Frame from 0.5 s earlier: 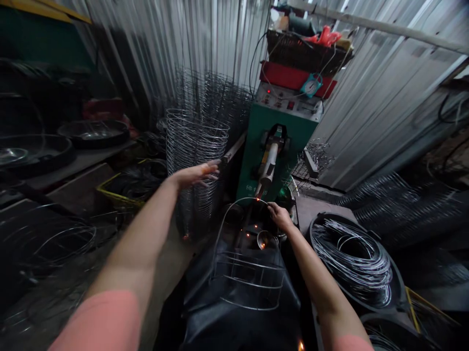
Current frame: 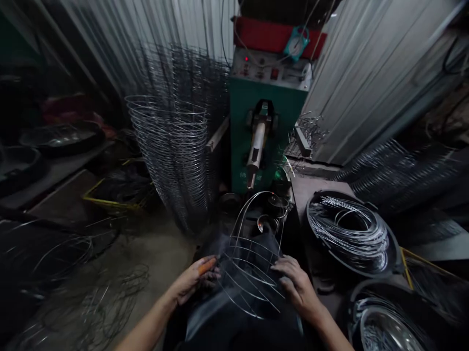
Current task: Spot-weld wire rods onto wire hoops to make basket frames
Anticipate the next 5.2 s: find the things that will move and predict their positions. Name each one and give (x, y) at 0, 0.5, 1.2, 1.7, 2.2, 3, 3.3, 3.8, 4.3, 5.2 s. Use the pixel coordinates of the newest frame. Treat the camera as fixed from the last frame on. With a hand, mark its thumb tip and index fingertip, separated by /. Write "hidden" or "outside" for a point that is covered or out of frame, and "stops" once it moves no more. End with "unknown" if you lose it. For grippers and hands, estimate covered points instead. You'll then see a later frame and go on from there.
wire basket frame with arched handle: (248, 265) (240, 257) (229, 254) (230, 254) (227, 236) (225, 242) (227, 237) (227, 229) (229, 217) (226, 214)
short wire piece: hidden hidden hidden hidden hidden (257, 211) (256, 210) (254, 202) (253, 191) (249, 185)
left hand: (212, 263)/(216, 259) (210, 253)/(212, 245) (214, 269)/(205, 249) (214, 261)/(207, 246) (221, 247)/(211, 229) (218, 248)/(207, 233) (220, 241)/(210, 228) (221, 232)/(211, 220) (221, 222)/(214, 210) (222, 216)/(212, 208)
right hand: (281, 282)/(271, 272) (276, 274)/(271, 281) (380, 335)/(380, 335) unknown

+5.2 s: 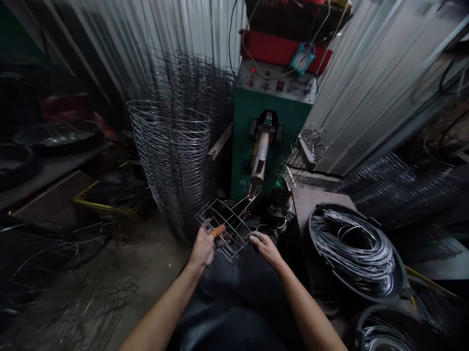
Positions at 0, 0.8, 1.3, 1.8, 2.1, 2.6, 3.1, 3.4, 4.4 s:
wire basket frame with arched handle: (226, 227) (228, 239) (226, 246) (221, 241) (220, 243) (225, 244) (224, 248) (225, 245) (224, 239)
short wire piece: hidden hidden hidden hidden hidden (344, 289) (259, 223) (260, 220) (254, 203)
left hand: (221, 230)/(211, 220) (216, 289)/(228, 260) (212, 301)/(229, 289) (219, 254)/(216, 248) (219, 255)/(214, 250) (220, 260)/(215, 251) (209, 267)/(207, 258) (213, 260)/(211, 251) (215, 239)/(212, 235)
right hand: (249, 238)/(246, 242) (262, 233)/(257, 240) (310, 263)/(305, 252) outside outside (348, 299)/(344, 301) (260, 224)/(259, 231) (261, 220)/(260, 227) (256, 204)/(255, 209)

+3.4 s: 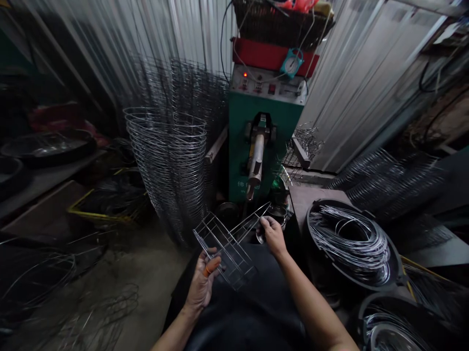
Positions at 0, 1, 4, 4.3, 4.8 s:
wire basket frame with arched handle: (226, 247) (225, 241) (41, 283) stops
round wire basket frame: hidden hidden hidden (161, 127) (116, 55)
short wire piece: (260, 217) (253, 202) hidden hidden hidden
left hand: (216, 259)/(213, 251) (217, 239)/(213, 235) outside (175, 151)/(157, 132) (58, 60)/(68, 75)
right hand: (261, 217)/(260, 225) (255, 202)/(255, 208) unknown

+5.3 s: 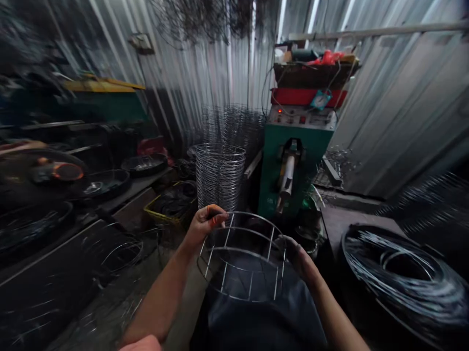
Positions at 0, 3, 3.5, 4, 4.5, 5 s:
round wire basket frame: (243, 257) (270, 260) (265, 262) (261, 253) (262, 235) (265, 230)
curved wire rods: hidden hidden (452, 230) (325, 240) (297, 229) (296, 225)
left hand: (225, 215)/(223, 216) (275, 256)/(266, 244) (270, 252)/(265, 245) (263, 243)/(258, 238) (264, 226)/(261, 220) (267, 219)/(263, 215)

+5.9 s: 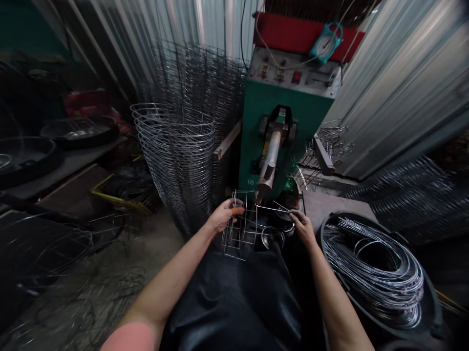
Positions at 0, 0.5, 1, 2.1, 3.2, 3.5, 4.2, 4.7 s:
round wire basket frame: (240, 225) (240, 226) (241, 228) (243, 223) (242, 215) (242, 215) (230, 250) (236, 247)
curved wire rods: (276, 212) (277, 211) (287, 210) (271, 211) (271, 202) (271, 202) (261, 229) (264, 221)
left hand: (245, 210)/(242, 204) (245, 209)/(242, 204) (246, 210)/(243, 207) (245, 209)/(241, 209) (247, 199)/(243, 199) (248, 199)/(244, 199) (230, 234)/(227, 231) (235, 233)/(232, 231)
right hand: (290, 215)/(288, 213) (290, 214)/(288, 213) (308, 223)/(306, 218) (278, 217)/(276, 218) (278, 205)/(277, 209) (278, 206)/(277, 209) (270, 234)/(270, 234) (273, 218)/(274, 224)

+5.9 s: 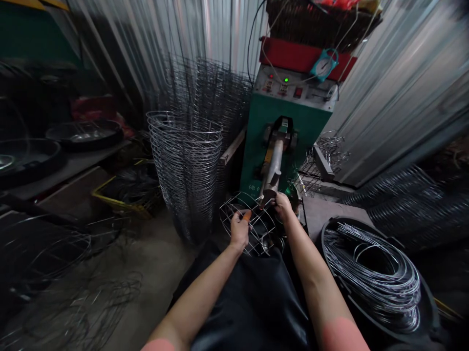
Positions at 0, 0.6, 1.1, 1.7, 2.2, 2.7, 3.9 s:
round wire basket frame: (247, 224) (226, 256) (255, 320) (243, 270) (241, 274) (243, 276) (251, 232)
curved wire rods: (270, 204) (268, 244) (300, 233) (283, 247) (281, 246) (277, 249) (276, 212)
left hand: (252, 210)/(248, 213) (223, 248)/(221, 246) (227, 276)/(230, 280) (212, 249)/(223, 251) (240, 282)/(225, 255) (240, 283)/(229, 262) (252, 222)/(240, 215)

